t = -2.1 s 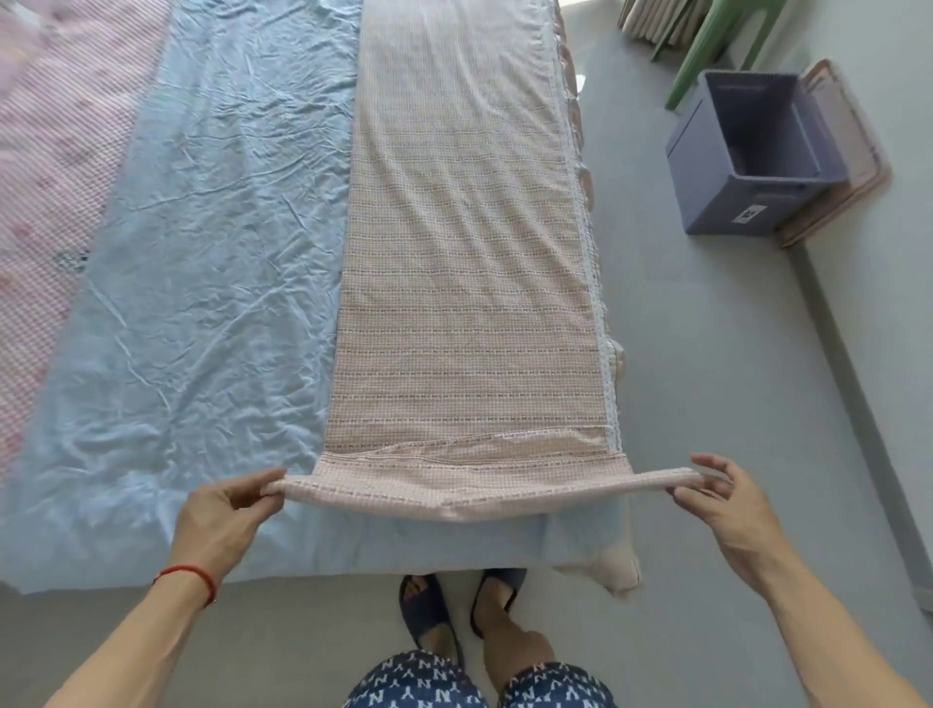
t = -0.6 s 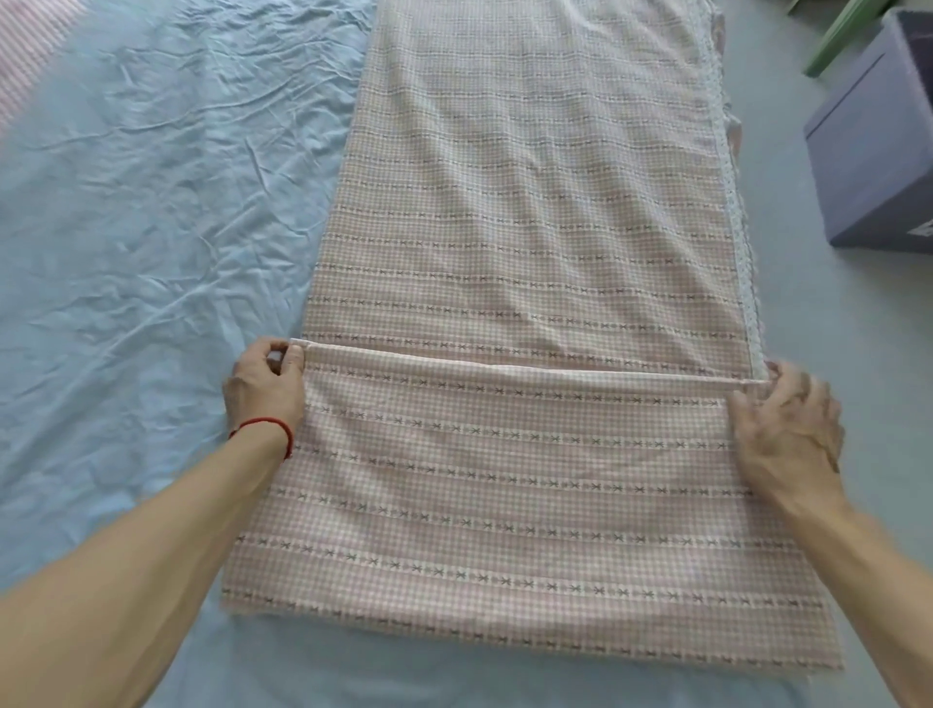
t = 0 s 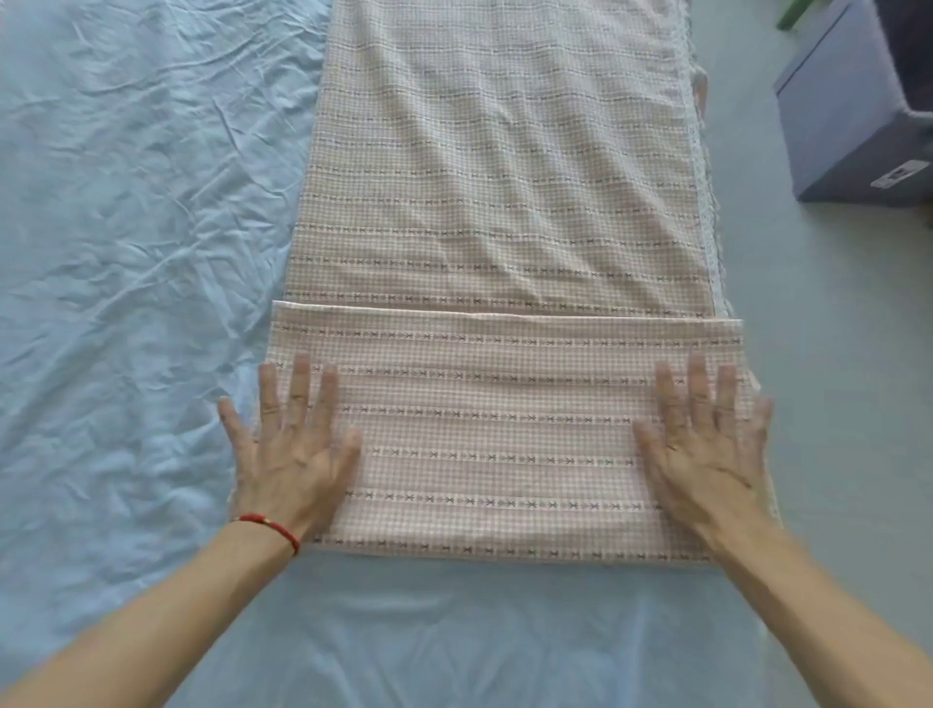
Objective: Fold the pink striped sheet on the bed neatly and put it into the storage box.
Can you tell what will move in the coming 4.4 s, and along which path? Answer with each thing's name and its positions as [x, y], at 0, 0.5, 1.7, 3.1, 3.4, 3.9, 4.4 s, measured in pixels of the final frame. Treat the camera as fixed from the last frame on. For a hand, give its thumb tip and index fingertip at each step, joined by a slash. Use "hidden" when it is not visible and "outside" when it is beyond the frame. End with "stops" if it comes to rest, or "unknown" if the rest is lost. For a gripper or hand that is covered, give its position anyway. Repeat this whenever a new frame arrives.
pink striped sheet: [503, 292] [502, 316] [524, 51] [545, 67] [525, 66] [501, 73] [509, 83]
left hand: [353, 426]/[324, 374] [330, 518]/[301, 449] [206, 48]/[227, 114] [494, 131]/[444, 129] [506, 113]/[450, 125] [501, 124]/[445, 115] [480, 130]/[431, 139]
right hand: [644, 416]/[671, 363] [688, 539]/[705, 472] [848, 37]/[834, 88] [641, 105]/[650, 52] [548, 154]/[516, 112] [550, 171]/[511, 138] [548, 165]/[507, 150]

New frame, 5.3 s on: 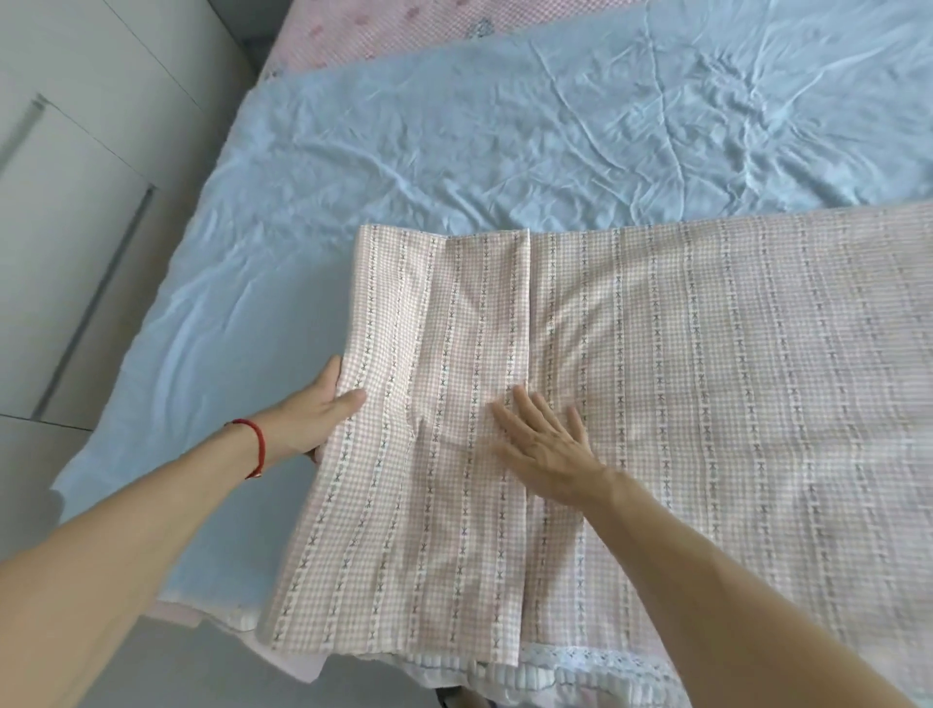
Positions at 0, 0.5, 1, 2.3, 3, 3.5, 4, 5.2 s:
pink striped sheet: [612, 438] [887, 431] [896, 446] [747, 369] [862, 441] outside outside outside
left hand: [367, 387]/[369, 360] [729, 359]/[713, 314] [578, 505]/[517, 489] [589, 278]/[573, 237] [604, 472]/[564, 430] [576, 428]/[548, 442] outside/[924, 358] outside/[887, 563]
right hand: [488, 440]/[494, 400] [768, 373]/[686, 397] [798, 449]/[812, 477] [697, 284]/[728, 236] [733, 472]/[743, 408] [809, 550]/[800, 472] [882, 475]/[838, 433] outside

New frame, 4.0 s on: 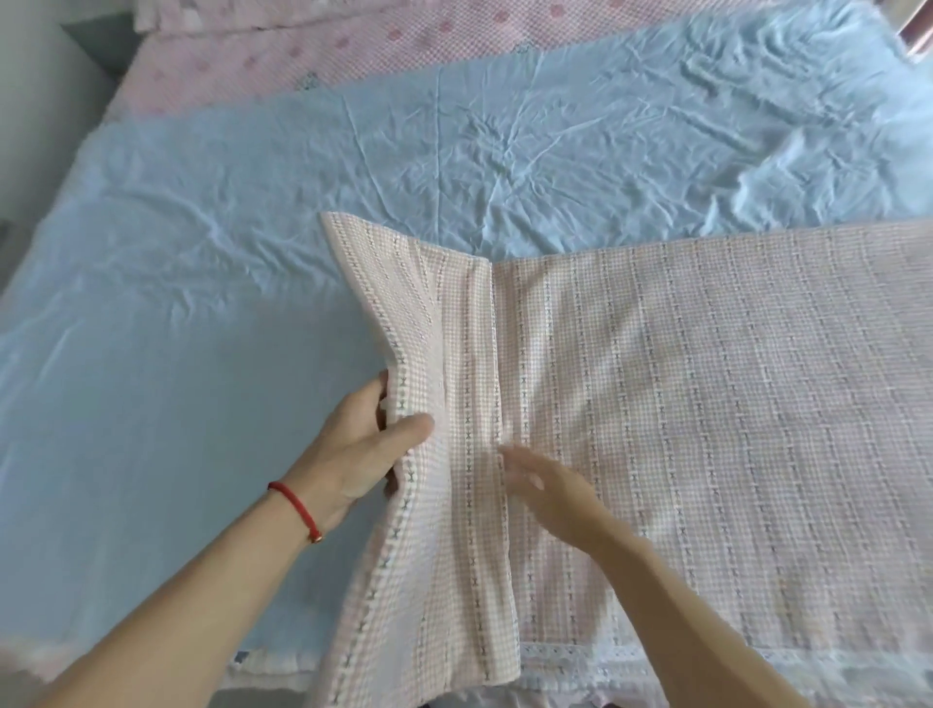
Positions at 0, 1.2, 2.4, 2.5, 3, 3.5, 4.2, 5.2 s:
pink striped sheet: [627, 453] [797, 446] [711, 400] [709, 404] [741, 434] [843, 451] outside outside
left hand: [437, 421]/[438, 396] [586, 561]/[534, 538] [569, 291]/[533, 253] [570, 291]/[534, 258] [562, 451]/[518, 409] [604, 417]/[552, 397] outside [702, 344]/[784, 307]
right hand: [505, 473]/[493, 442] [742, 500]/[756, 517] [663, 391]/[679, 344] [663, 392]/[678, 345] [670, 395]/[683, 344] [742, 489]/[746, 436] outside [806, 551]/[791, 484]

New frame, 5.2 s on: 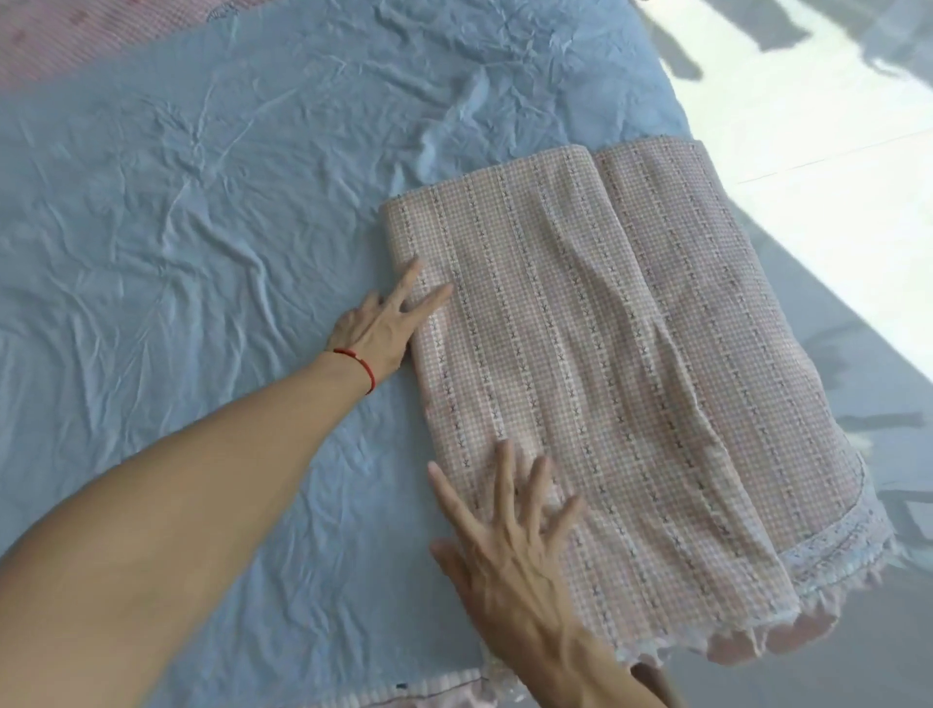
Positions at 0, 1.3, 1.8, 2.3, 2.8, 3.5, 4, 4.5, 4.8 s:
pink striped sheet: [620, 401] hidden hidden [119, 80] [383, 343] [403, 413] [403, 356] [395, 343] [396, 347]

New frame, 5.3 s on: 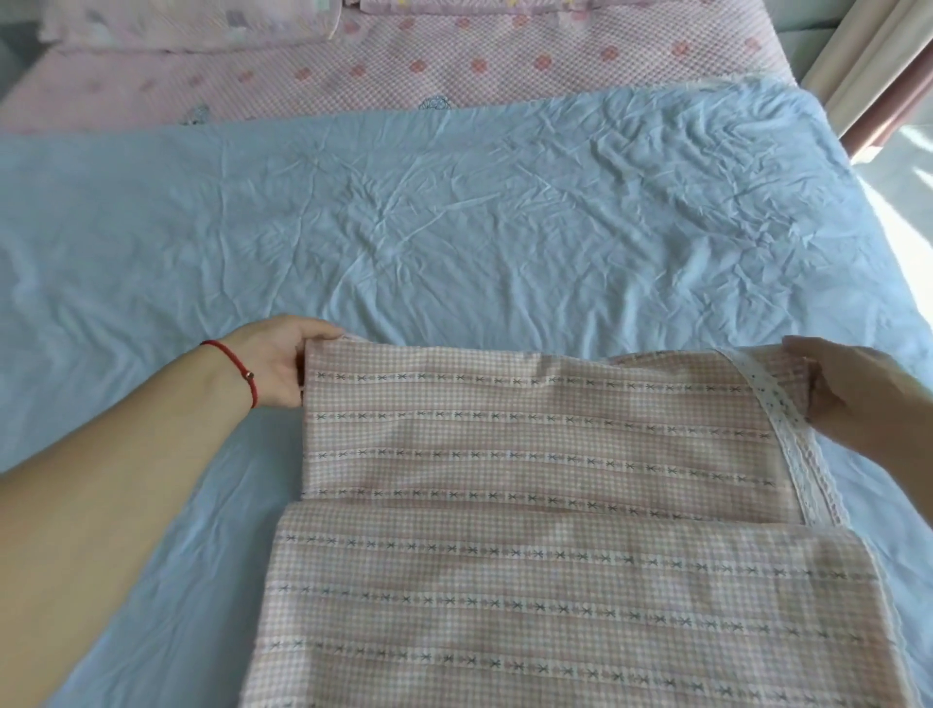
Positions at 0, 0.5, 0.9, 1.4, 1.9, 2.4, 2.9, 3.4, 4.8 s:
pink striped sheet: [569, 526] [551, 478] [551, 432] [543, 408] [544, 399] [553, 469] [560, 573] [553, 594] [544, 460]
left hand: [346, 340]/[353, 351] [350, 298]/[355, 296] [357, 260]/[368, 249] [437, 312]/[435, 268] [448, 280]/[421, 246] [500, 450]/[485, 392] outside outside [349, 321]/[342, 339]
right hand: [779, 346]/[774, 360] [768, 280]/[760, 238] [771, 251]/[765, 221] [634, 324]/[645, 277] [644, 302]/[674, 265] [646, 444]/[667, 393] outside outside [749, 336]/[749, 343]

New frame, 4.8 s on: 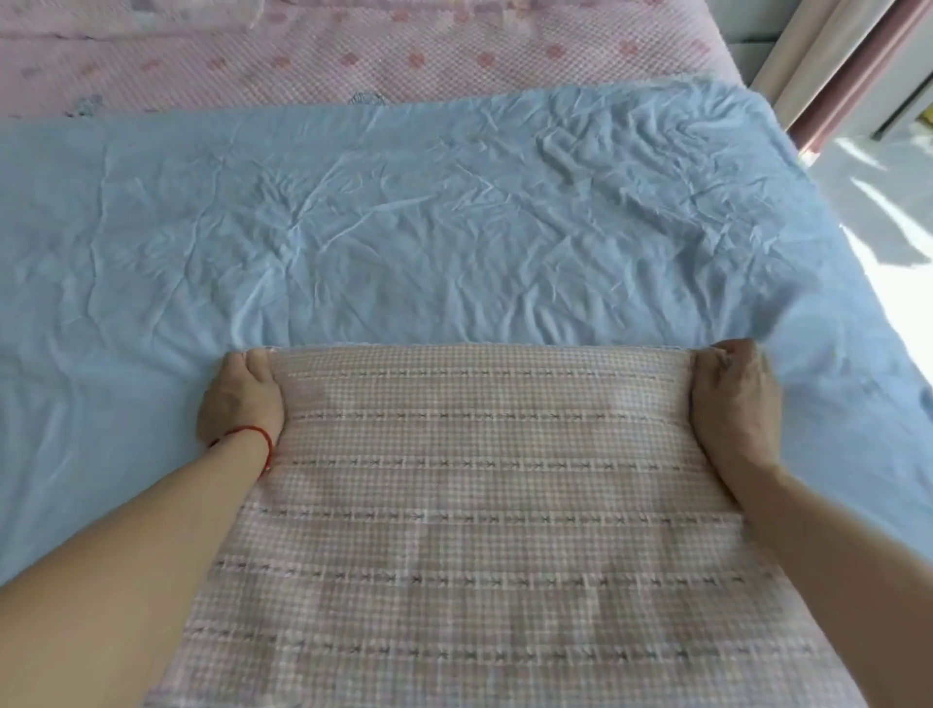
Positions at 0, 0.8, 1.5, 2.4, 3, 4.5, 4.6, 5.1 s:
pink striped sheet: [488, 511] [501, 518] [490, 522] [484, 529] [491, 548] [436, 583] [308, 691] [307, 534]
left hand: [248, 348]/[246, 370] [335, 421]/[327, 369] [347, 610]/[335, 531] outside/[339, 611] [169, 687]/[153, 663] [470, 513]/[487, 467] [330, 450]/[388, 477] [221, 499]/[207, 502]
right hand: [716, 356]/[716, 363] [622, 404]/[644, 350] [692, 556]/[722, 480] [798, 562]/[829, 537] outside [629, 587]/[629, 510] [351, 580]/[377, 474] [324, 464]/[367, 384]

